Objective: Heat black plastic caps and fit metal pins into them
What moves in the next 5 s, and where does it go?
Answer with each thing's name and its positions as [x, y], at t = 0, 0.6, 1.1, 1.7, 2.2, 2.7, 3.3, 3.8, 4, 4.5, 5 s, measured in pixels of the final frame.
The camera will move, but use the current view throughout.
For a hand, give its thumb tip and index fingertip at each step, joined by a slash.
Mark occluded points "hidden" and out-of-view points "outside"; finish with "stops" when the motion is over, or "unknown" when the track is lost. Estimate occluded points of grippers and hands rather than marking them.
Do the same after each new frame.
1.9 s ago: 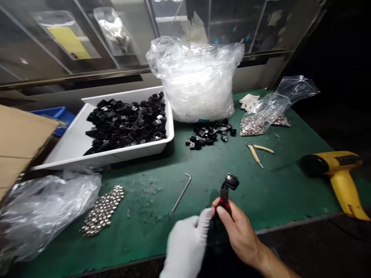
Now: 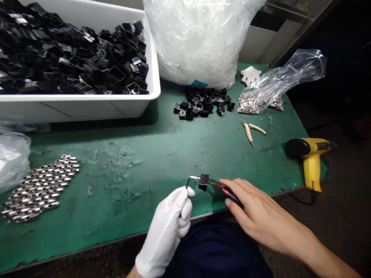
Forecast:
red and black handled cutting pliers: [224, 188] [230, 195] [227, 193] [230, 195] [234, 201] [230, 210] [226, 212] [224, 211] [227, 211] [235, 210] [237, 209]
black plastic cap: [204, 182] [200, 177] [206, 180] [210, 185] [217, 188] [217, 192] [216, 193] [213, 190] [214, 191] [218, 194] [219, 197]
small metal pin insert: [198, 180] [196, 177] [202, 182] [206, 185] [213, 189] [214, 194] [212, 194] [211, 191] [211, 192] [215, 194] [215, 195]
silver hex key: [187, 188] [188, 188] [193, 192] [197, 195] [203, 201] [204, 202] [204, 204] [203, 203] [203, 203] [204, 201] [204, 199]
left hand: [187, 191]/[194, 196] [191, 191]/[197, 196] [194, 197]/[198, 203] [199, 200]/[198, 212] [204, 207]/[207, 210] unknown
right hand: [232, 201]/[221, 186] [240, 211]/[225, 191] [238, 206]/[224, 191] [237, 207]/[227, 203] [235, 211]/[229, 212] [231, 223]/[225, 227] [225, 231]/[222, 234] [224, 226]/[220, 229] [229, 223]/[224, 226] [241, 220]/[236, 221] [245, 218]/[244, 219]

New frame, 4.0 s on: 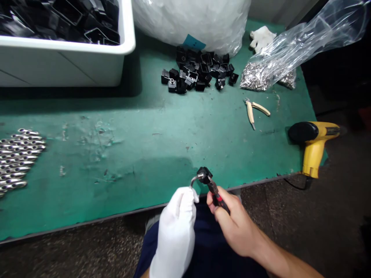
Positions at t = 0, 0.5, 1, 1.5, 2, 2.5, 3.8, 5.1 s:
red and black handled cutting pliers: [216, 195] [225, 194] [227, 194] [225, 187] [227, 187] [226, 192] [52, 23] [215, 163]
black plastic cap: [204, 175] [208, 179] [208, 181] [207, 182] [207, 179] [205, 182] hidden hidden
small metal pin insert: [201, 176] [204, 178] [204, 179] [203, 179] [204, 177] [200, 179] [147, 188] [197, 161]
silver hex key: [191, 187] [193, 185] [193, 183] [193, 181] [192, 178] [190, 183] [138, 201] [189, 168]
left hand: [190, 193]/[195, 205] [192, 190]/[193, 206] [194, 188]/[189, 204] [194, 184]/[189, 192] [191, 183]/[188, 193] [187, 187]/[188, 201] [126, 198]/[142, 211] [194, 172]/[195, 183]
right hand: [217, 207]/[211, 210] [230, 204]/[224, 205] [234, 202]/[233, 203] [236, 191]/[235, 193] [237, 194]/[233, 194] [234, 202]/[228, 201] [95, 57]/[99, 46] [223, 166]/[212, 149]

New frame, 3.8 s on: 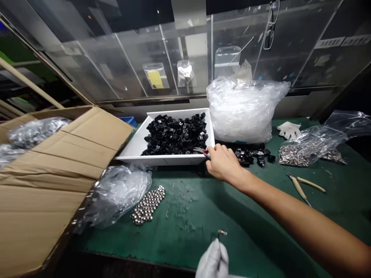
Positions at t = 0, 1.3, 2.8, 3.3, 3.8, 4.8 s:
red and black handled cutting pliers: [205, 153] [275, 229] [294, 202] [295, 204] [284, 216] [271, 209]
small metal pin insert: [224, 232] [255, 224] [260, 203] [267, 204] [266, 204] [261, 203]
silver hex key: [219, 242] [253, 229] [255, 206] [261, 210] [242, 199] [240, 200]
left hand: [217, 233]/[219, 254] [254, 234]/[257, 248] [257, 210]/[257, 221] [261, 214]/[259, 214] [241, 204]/[238, 198] [242, 205]/[238, 198]
right hand: [211, 159]/[210, 153] [284, 236]/[268, 214] outside [300, 225]/[301, 205] [293, 230]/[296, 241] [285, 223]/[288, 229]

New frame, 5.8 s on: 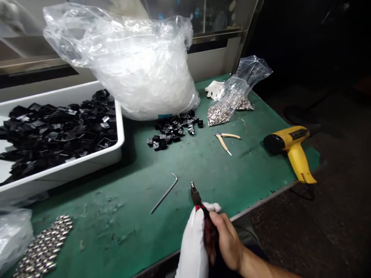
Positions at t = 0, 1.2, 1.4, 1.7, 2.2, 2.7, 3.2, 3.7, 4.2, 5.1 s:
red and black handled cutting pliers: [199, 205] [168, 194] [161, 197] [163, 196] [165, 195] stops
small metal pin insert: [192, 185] [170, 176] [164, 178] [166, 177] stops
yellow heat gun: [289, 139] [257, 181] [250, 192] [244, 185] stops
left hand: [205, 205]/[214, 206] [174, 198]/[177, 207] [168, 200]/[171, 207] [169, 199]/[171, 206] stops

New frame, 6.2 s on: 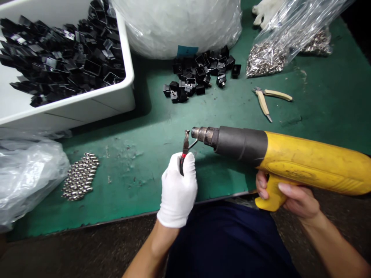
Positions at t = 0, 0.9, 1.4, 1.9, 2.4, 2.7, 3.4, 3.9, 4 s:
red and black handled cutting pliers: [185, 152] [183, 153] [172, 158] [160, 164] [195, 192] [203, 200] stops
small metal pin insert: [187, 132] [186, 133] [173, 139] [160, 146] [195, 174] [200, 182] stops
yellow heat gun: [289, 157] [286, 157] outside outside outside stops
cream handled nippers: [267, 98] [267, 98] [267, 98] [267, 98] [267, 98] [236, 151] [209, 186] stops
right hand: [279, 186]/[264, 179] [279, 185]/[263, 179] [359, 177]/[324, 169] unknown

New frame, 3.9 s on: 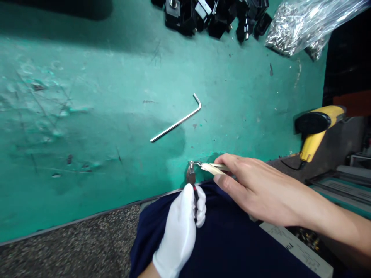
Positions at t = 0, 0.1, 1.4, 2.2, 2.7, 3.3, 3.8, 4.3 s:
left hand: [191, 185]/[202, 205] [191, 185]/[203, 204] [192, 185]/[203, 202] [191, 185]/[202, 205] [200, 188]/[204, 205] [200, 187]/[203, 198] [189, 185]/[205, 199] [191, 185]/[205, 201]
right hand: [221, 175]/[225, 184] [221, 176]/[224, 184] [212, 172]/[222, 188] [212, 171]/[223, 185] [212, 170]/[220, 181] [215, 179]/[217, 181] [214, 172]/[222, 188] [212, 171]/[222, 187]

